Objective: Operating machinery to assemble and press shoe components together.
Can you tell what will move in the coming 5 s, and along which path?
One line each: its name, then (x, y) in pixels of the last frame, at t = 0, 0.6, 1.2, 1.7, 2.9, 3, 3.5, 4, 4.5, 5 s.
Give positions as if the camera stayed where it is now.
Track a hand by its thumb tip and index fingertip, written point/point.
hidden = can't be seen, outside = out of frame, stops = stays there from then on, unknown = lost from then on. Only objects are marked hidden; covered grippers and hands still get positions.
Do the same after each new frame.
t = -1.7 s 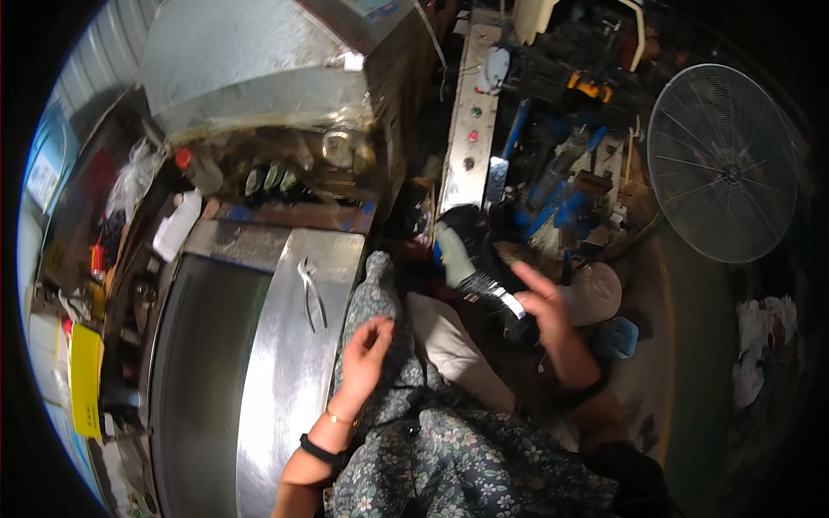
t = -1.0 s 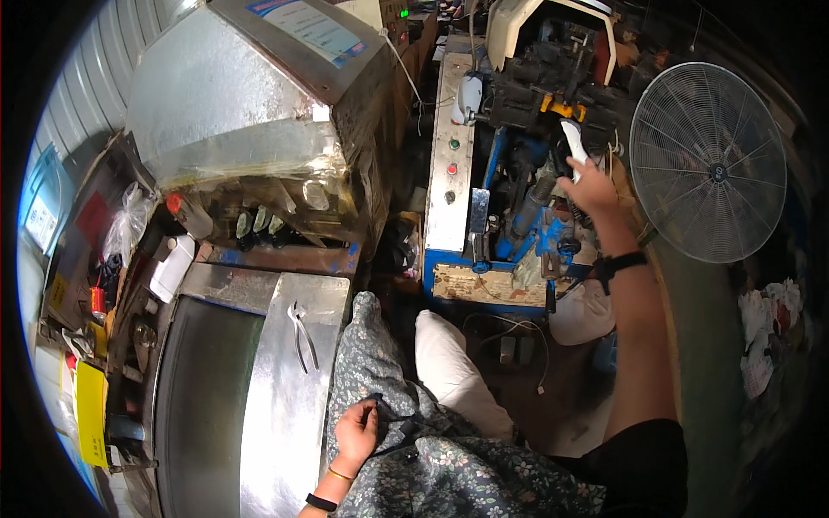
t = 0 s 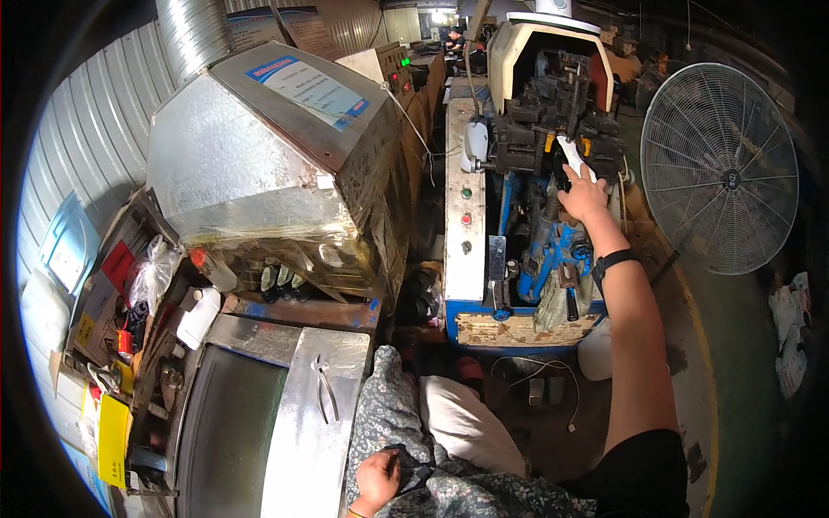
black patent shoe with white insole on a green last: (570, 161) (571, 155) (569, 155) (571, 151) (586, 190) (587, 188) (369, 408) (373, 430) (306, 302) (306, 302)
left hand: (398, 462)/(396, 455) (399, 466)/(398, 458) (397, 463)/(397, 455) (400, 462)/(399, 454) (403, 460)/(401, 454) (403, 461)/(402, 455) (326, 399)/(353, 385) (328, 467)/(316, 456) outside/(314, 511) outside
right hand: (564, 195)/(567, 166) (567, 190)/(568, 160) (565, 182)/(567, 153) (568, 167)/(582, 143) (581, 217)/(599, 176) (586, 227)/(602, 184) (421, 456)/(422, 386) (417, 409)/(403, 398) (336, 421)/(328, 411) (363, 460)/(358, 458)

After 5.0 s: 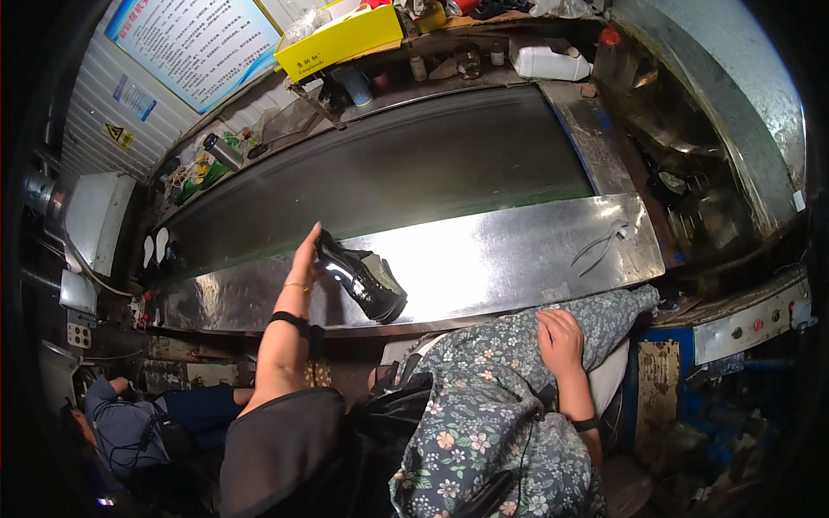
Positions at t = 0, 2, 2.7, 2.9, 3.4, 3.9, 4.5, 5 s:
black patent shoe with white insole on a green last: (363, 278) (585, 364) (574, 346) (581, 345) (540, 392) (568, 384) (568, 400) (571, 386)
metal lasting pliers: (602, 246) (602, 246) (602, 246) (602, 246) (604, 242) (659, 349) (573, 416) (562, 402)
left hand: (322, 227)/(324, 239) (602, 326)/(605, 311) (598, 297)/(569, 300) (553, 355)/(577, 297) (535, 402)/(550, 368) (535, 393)/(549, 361) (557, 376)/(538, 369) (548, 378)/(549, 365)
right hand: (543, 324)/(542, 316) (590, 341)/(581, 349) (578, 326)/(595, 332) (583, 332)/(598, 334) (569, 241)/(594, 246) (643, 390)/(628, 397) (564, 445)/(561, 445) (549, 419)/(551, 423)

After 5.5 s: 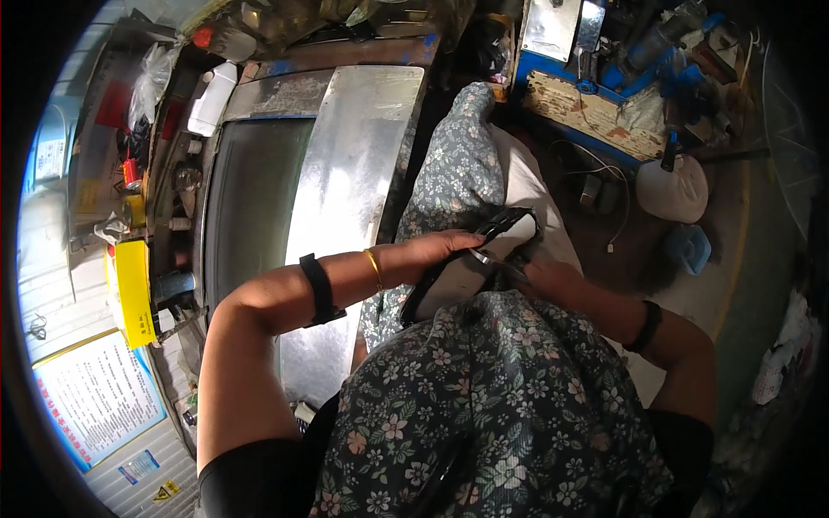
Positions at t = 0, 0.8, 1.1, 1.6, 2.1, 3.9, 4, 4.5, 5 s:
black patent shoe with white insole on a green last: (469, 265) (469, 276) (461, 267) (439, 265) (235, 294) hidden hidden hidden hidden
metal lasting pliers: (496, 264) (522, 234) (505, 235) (468, 260) (393, 87) (350, 133) stops
left hand: (483, 232)/(490, 250) (494, 259)/(462, 259) (490, 265)/(442, 254) (454, 298)/(457, 250) (359, 296)/(324, 247) (456, 283)/(457, 258) (454, 284)/(456, 259) (453, 274)/(452, 248) (360, 279)/(351, 265)
right hand: (516, 288)/(529, 278) (527, 264)/(537, 273) (514, 255)/(525, 261) (472, 272)/(491, 265) (397, 115)/(403, 98) unknown

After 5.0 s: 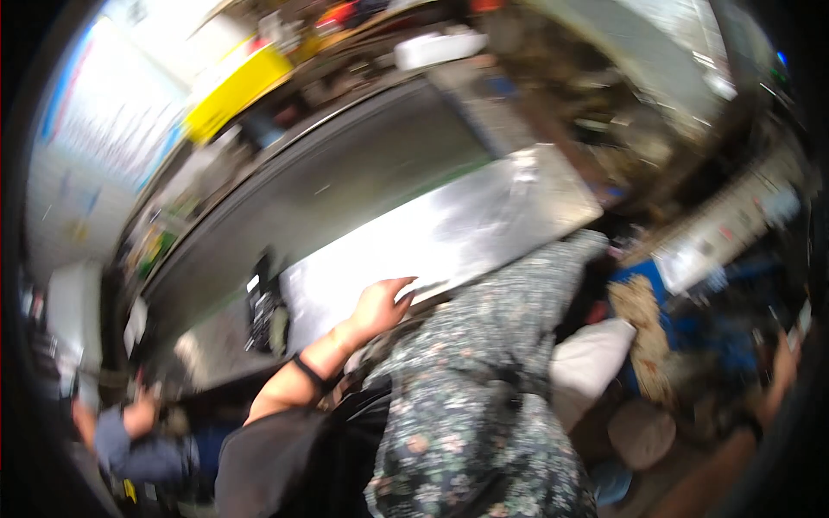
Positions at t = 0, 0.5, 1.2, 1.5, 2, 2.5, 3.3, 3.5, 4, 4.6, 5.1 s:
black patent shoe with white insole on a green last: hidden hidden (766, 322) (766, 322) (766, 322) (766, 322) (766, 322) (766, 322) (766, 322) (766, 322) (790, 305)
black patent shoe with white insole on a green last: (266, 308) (263, 321) (463, 304) (477, 307) (496, 301) (505, 303) (478, 298) (484, 296) (480, 307) (453, 222) (429, 224)
left hand: (407, 299)/(410, 283) (280, 289)/(266, 276) (528, 229)/(539, 248) (545, 247)/(550, 270) (535, 263)/(542, 239) (537, 278)/(544, 256) (496, 261)/(480, 263) (484, 283)/(479, 262) (520, 234)/(507, 244) (450, 268)/(431, 237) (449, 297)/(454, 279)

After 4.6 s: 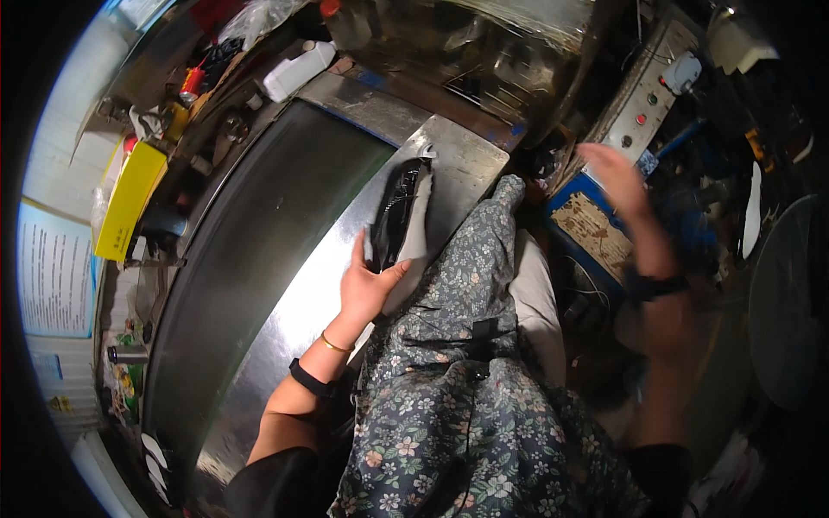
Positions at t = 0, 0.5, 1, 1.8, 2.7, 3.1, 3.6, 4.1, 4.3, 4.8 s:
black patent shoe with white insole on a green last: (749, 211) (754, 195) (729, 211) (536, 251) (498, 98) stops
black patent shoe with white insole on a green last: (399, 218) (374, 228) (374, 228) (376, 197) (721, 191) (760, 199) (757, 197) (762, 172) (762, 164) (768, 173)
left hand: (412, 266)/(379, 240) (421, 295)/(419, 275) (563, 246)/(568, 226) (400, 231)/(381, 204) (472, 304)/(476, 273) (461, 309)/(463, 289) (468, 314)/(471, 293) (446, 313)/(448, 292) (434, 312)/(433, 292) (437, 314)/(436, 296)
right hand: (600, 160)/(594, 152) (744, 207)/(762, 189) (679, 260)/(711, 234) (602, 255)/(583, 246) (705, 252)/(733, 213) (752, 229)/(770, 200) (732, 213)/(752, 196) (742, 186)/(757, 168) (745, 179)/(760, 162) (751, 179)/(767, 164)

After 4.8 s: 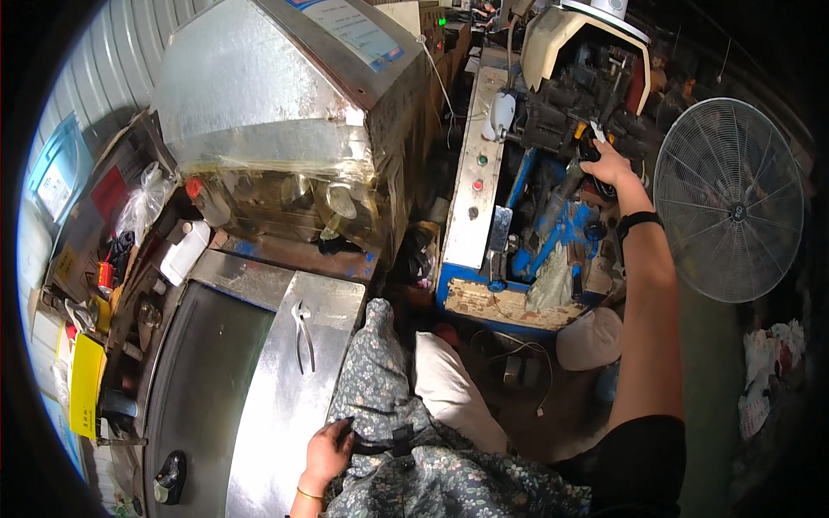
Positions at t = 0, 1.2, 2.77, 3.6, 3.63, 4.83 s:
black patent shoe with white insole on a green last: (596, 149) (605, 155) (371, 326) (302, 249) (305, 250) hidden
black patent shoe with white insole on a green last: (171, 478) (171, 478) (171, 478) (171, 478) (171, 478) (273, 403)
left hand: (353, 439)/(346, 425) (357, 437)/(351, 421) (322, 343)/(346, 319) (249, 463)/(244, 458) (247, 461)/(240, 455) (263, 468)/(263, 414)
right hand: (581, 169)/(593, 141) (590, 124)/(601, 112) (411, 401)/(431, 321) (303, 267)/(305, 247) (303, 264)/(304, 243) (352, 305)/(346, 298)

